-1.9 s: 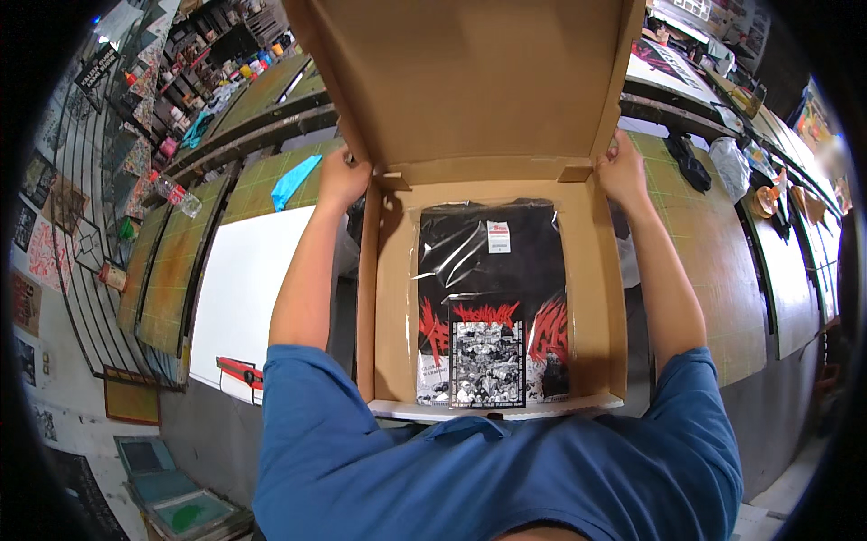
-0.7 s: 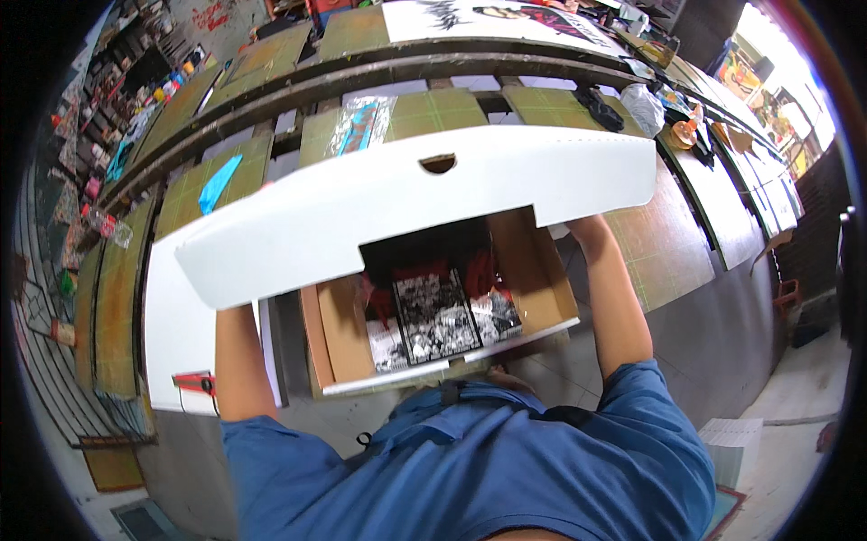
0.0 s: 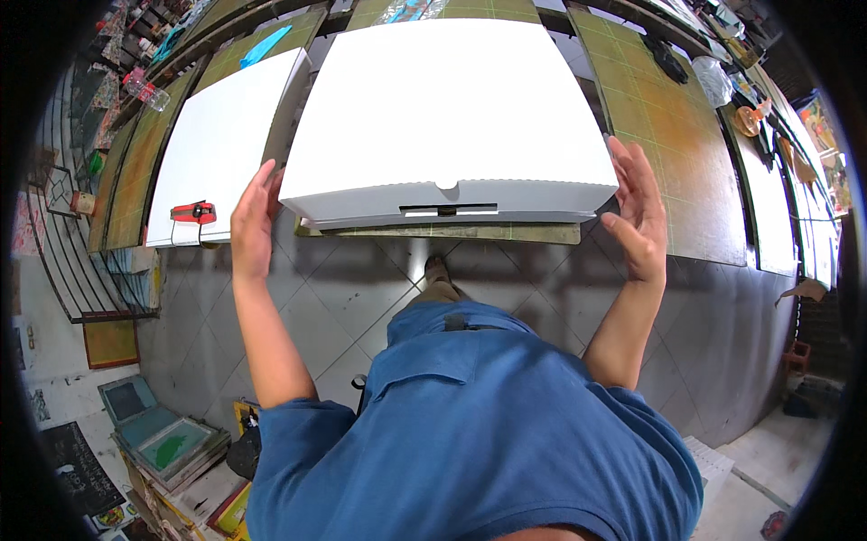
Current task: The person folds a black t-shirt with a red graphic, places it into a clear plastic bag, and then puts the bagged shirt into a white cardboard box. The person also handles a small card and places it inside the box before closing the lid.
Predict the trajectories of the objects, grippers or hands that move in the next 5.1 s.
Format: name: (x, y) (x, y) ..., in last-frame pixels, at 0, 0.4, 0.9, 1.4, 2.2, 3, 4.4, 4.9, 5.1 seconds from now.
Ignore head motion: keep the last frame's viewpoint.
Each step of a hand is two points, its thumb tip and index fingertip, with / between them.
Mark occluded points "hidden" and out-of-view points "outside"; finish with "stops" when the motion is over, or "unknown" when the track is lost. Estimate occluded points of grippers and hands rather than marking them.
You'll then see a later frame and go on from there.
white cardboard box: (447, 124) (446, 129) (444, 129) (445, 132) (454, 99) (451, 95) (438, 109) stops
left hand: (273, 186)/(272, 157) (327, 199)/(287, 164) (336, 207)/(296, 173) (465, 208)/(457, 158) unknown
right hand: (604, 213)/(628, 139) (578, 190)/(598, 151) (571, 199)/(590, 165) (627, 81)/(651, 47) (633, 18)/outside (623, 20)/(638, 11) (573, 179)/(596, 159) (592, 172)/(595, 165) (589, 168)/(596, 152)

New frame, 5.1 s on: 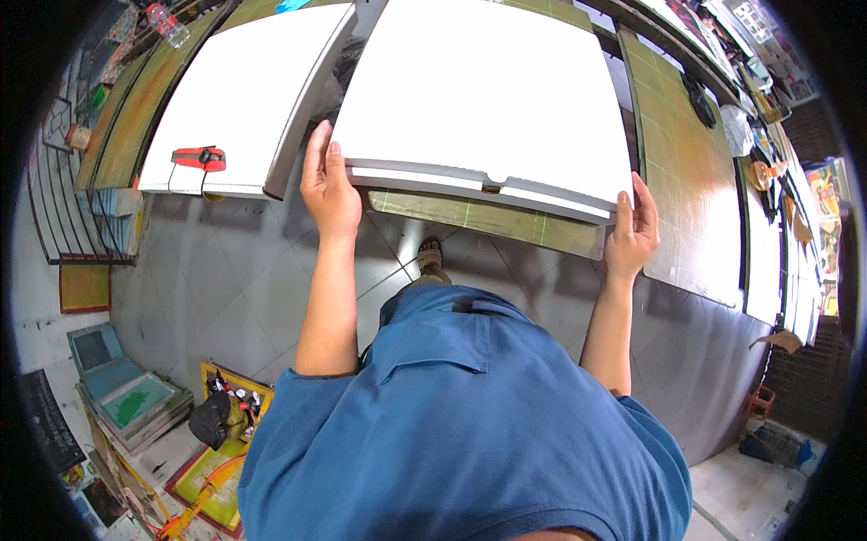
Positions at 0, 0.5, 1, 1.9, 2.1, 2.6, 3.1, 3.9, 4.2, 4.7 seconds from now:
left hand: (332, 142)/(330, 123) (335, 148)/(333, 129) (335, 148)/(333, 127) (417, 210)/(418, 175) (196, 171)/(192, 147) (202, 197)/(194, 188) (211, 200)/(203, 187) (449, 305)/(464, 299) (557, 359)/(555, 343) (560, 379)/(548, 370)
right hand: (623, 193)/(631, 179) (612, 198)/(622, 185) (610, 204)/(621, 190) (497, 206)/(501, 181) (496, 204)/(503, 181) (391, 154)/(400, 121) (212, 175)/(209, 142) (540, 400)/(546, 401) (572, 495)/(573, 494) (576, 489)/(573, 490)

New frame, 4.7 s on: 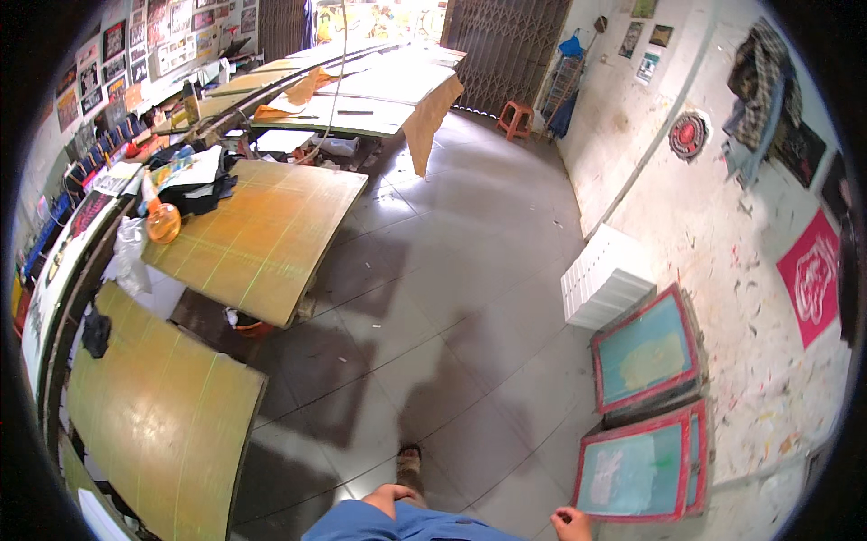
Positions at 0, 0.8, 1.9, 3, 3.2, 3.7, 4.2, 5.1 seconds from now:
small stack of printed cards: hidden hidden hidden (436, 56) (435, 56) (416, 64) (433, 55) (433, 55)
left hand: (419, 499)/(412, 502) (435, 346)/(425, 355) (452, 186)/(449, 197) (434, 64)/(433, 67) (433, 63)/(435, 65) (425, 68)/(422, 70) (448, 59)/(447, 60) (453, 62)/(451, 63)
right hand: (550, 514)/(556, 507) (563, 320)/(568, 321) (543, 201)/(544, 203) (457, 63)/(457, 64) (445, 58)/(448, 57) (446, 60)/(446, 60) (453, 60)/(450, 60) (456, 69)/(456, 68)

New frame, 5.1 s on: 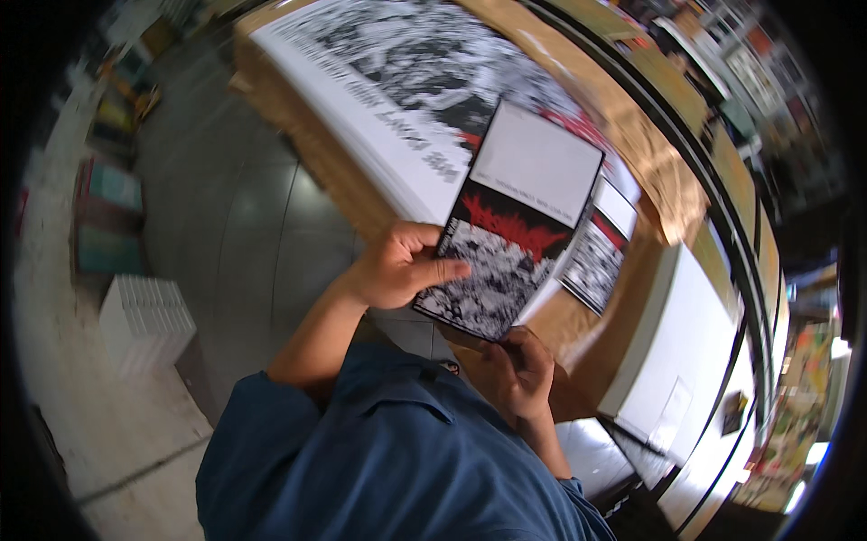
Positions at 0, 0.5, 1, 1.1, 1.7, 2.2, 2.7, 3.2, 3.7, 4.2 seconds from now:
printed card with yellow back: (508, 220) (266, 217) (240, 110) (228, 96) (158, 88) (160, 47) (139, 62) (175, 16) outside outside
left hand: (460, 266)/(465, 257) (227, 227)/(232, 219) (187, 177)/(185, 182) (188, 220)/(185, 229) (164, 219)/(164, 224) (150, 56)/(152, 51) (139, 66)/(139, 66) (172, 19)/(172, 18) (193, 3)/(194, 2) outside
right hand: (489, 346)/(491, 342) (272, 223)/(269, 208) (240, 124)/(241, 122) (229, 110)/(230, 108) (161, 89)/(162, 92) (161, 57)/(160, 54) (147, 59)/(146, 59) (179, 16)/(180, 13) outside (193, 1)/outside

